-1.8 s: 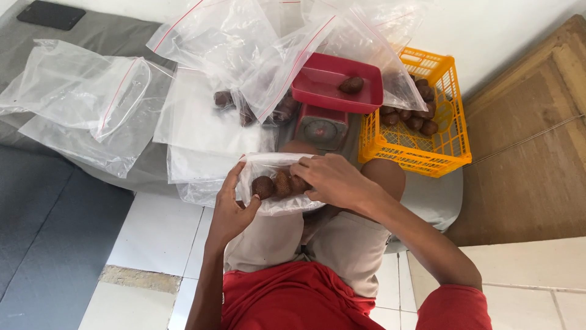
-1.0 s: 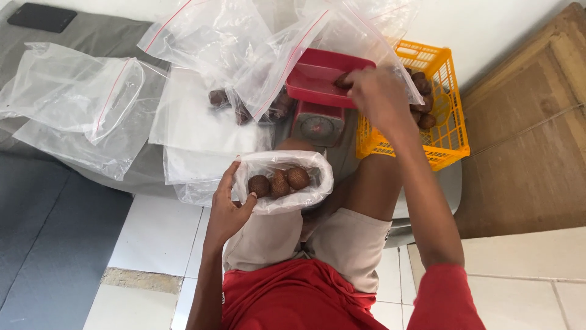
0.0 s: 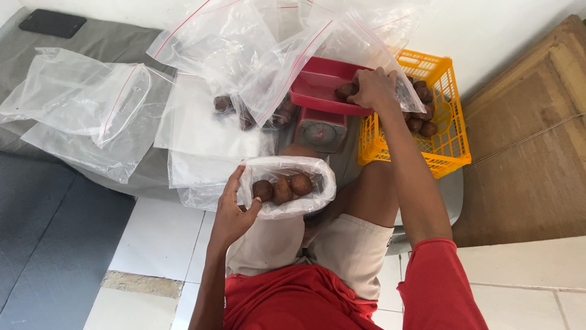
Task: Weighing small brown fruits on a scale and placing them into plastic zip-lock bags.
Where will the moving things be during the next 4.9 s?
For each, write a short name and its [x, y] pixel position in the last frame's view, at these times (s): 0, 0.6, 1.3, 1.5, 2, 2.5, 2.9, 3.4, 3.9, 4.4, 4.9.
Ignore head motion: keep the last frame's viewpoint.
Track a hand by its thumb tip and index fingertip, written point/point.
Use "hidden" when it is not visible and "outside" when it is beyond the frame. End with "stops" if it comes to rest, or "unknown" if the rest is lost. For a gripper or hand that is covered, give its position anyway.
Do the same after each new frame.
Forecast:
clear zip-lock bag with brown fruits: [287, 187] [288, 188] [283, 188] [285, 188] [289, 189] [293, 191] [298, 193] [302, 208] [308, 208] [312, 217] [312, 221]
small brown fruit: [346, 91] [328, 127] [313, 178] [314, 180] [319, 185] [320, 190] [322, 192] [326, 206] hidden hidden hidden
left hand: [257, 199]/[243, 164] [257, 202]/[243, 168] [257, 202]/[243, 167] [258, 202]/[243, 168] [265, 194]/[249, 176] [253, 195]/[247, 195] [252, 194]/[249, 195] [262, 208]/[256, 200] [241, 208]/[239, 193] [253, 205]/[253, 204] [259, 217]/[256, 213]
right hand: [349, 97]/[355, 84] [330, 144]/[329, 114] [325, 189]/[307, 181] [322, 189]/[310, 181] [325, 190]/[334, 180] [332, 189]/[337, 188] [341, 189]/[339, 192] [341, 203]/[349, 201] [370, 211]/[376, 204] [362, 220]/[362, 218] [361, 215]/[361, 213]

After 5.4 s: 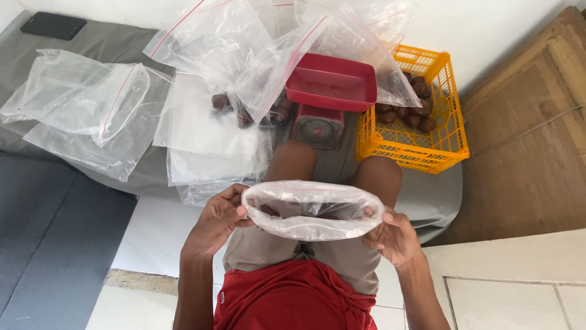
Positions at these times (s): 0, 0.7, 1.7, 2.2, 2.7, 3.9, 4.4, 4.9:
clear zip-lock bag with brown fruits: [311, 211] [308, 215] [286, 199] [227, 130] [230, 136] [238, 145] [232, 141] [233, 136]
small brown fruit: hidden [328, 216] hidden hidden hidden hidden [259, 156] [259, 150]
left hand: [246, 207]/[252, 197] [254, 211]/[247, 207] [199, 196]/[195, 195] [148, 131]/[149, 122] [189, 126]/[184, 129] [222, 152]/[213, 143] [177, 143]/[175, 129] [174, 122]/[177, 117]
right hand: [383, 215]/[365, 209] [360, 210]/[369, 209] [370, 194]/[369, 188] [292, 114]/[293, 114] [264, 125]/[267, 125] [257, 132]/[269, 127] [287, 120]/[289, 119] [291, 120]/[292, 115]

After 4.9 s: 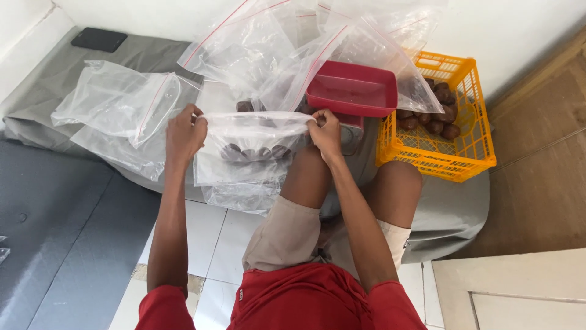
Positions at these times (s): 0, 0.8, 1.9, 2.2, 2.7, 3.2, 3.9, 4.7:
clear zip-lock bag with brown fruits: [255, 138] [260, 133] [257, 140] [259, 140] [264, 132] [263, 139] [259, 144] [245, 121]
left hand: [202, 123]/[205, 119] [216, 133]/[222, 131] [198, 130]/[197, 126] [202, 123]/[200, 121] [204, 124]/[217, 121] [226, 139]/[223, 138] [208, 137]/[205, 132] [180, 98]/[184, 93]
right hand: [311, 123]/[312, 118] [299, 128]/[296, 124] [315, 121]/[318, 121] [318, 121]/[322, 117] [322, 110]/[315, 117] [302, 133]/[309, 130] [316, 122]/[324, 127] [309, 96]/[312, 95]

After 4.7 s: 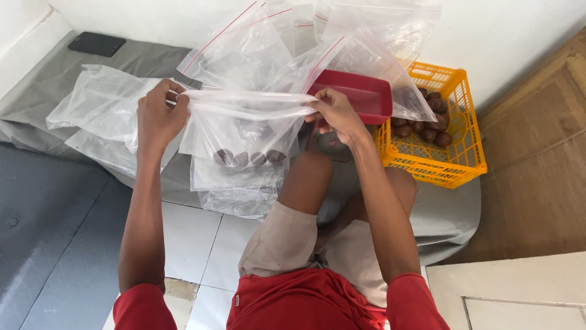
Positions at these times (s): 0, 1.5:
clear zip-lock bag with brown fruits: [245, 126] [254, 149]
left hand: [181, 103]/[185, 98] [207, 134]/[199, 133]
right hand: [308, 103]/[311, 102] [312, 127]/[325, 130]

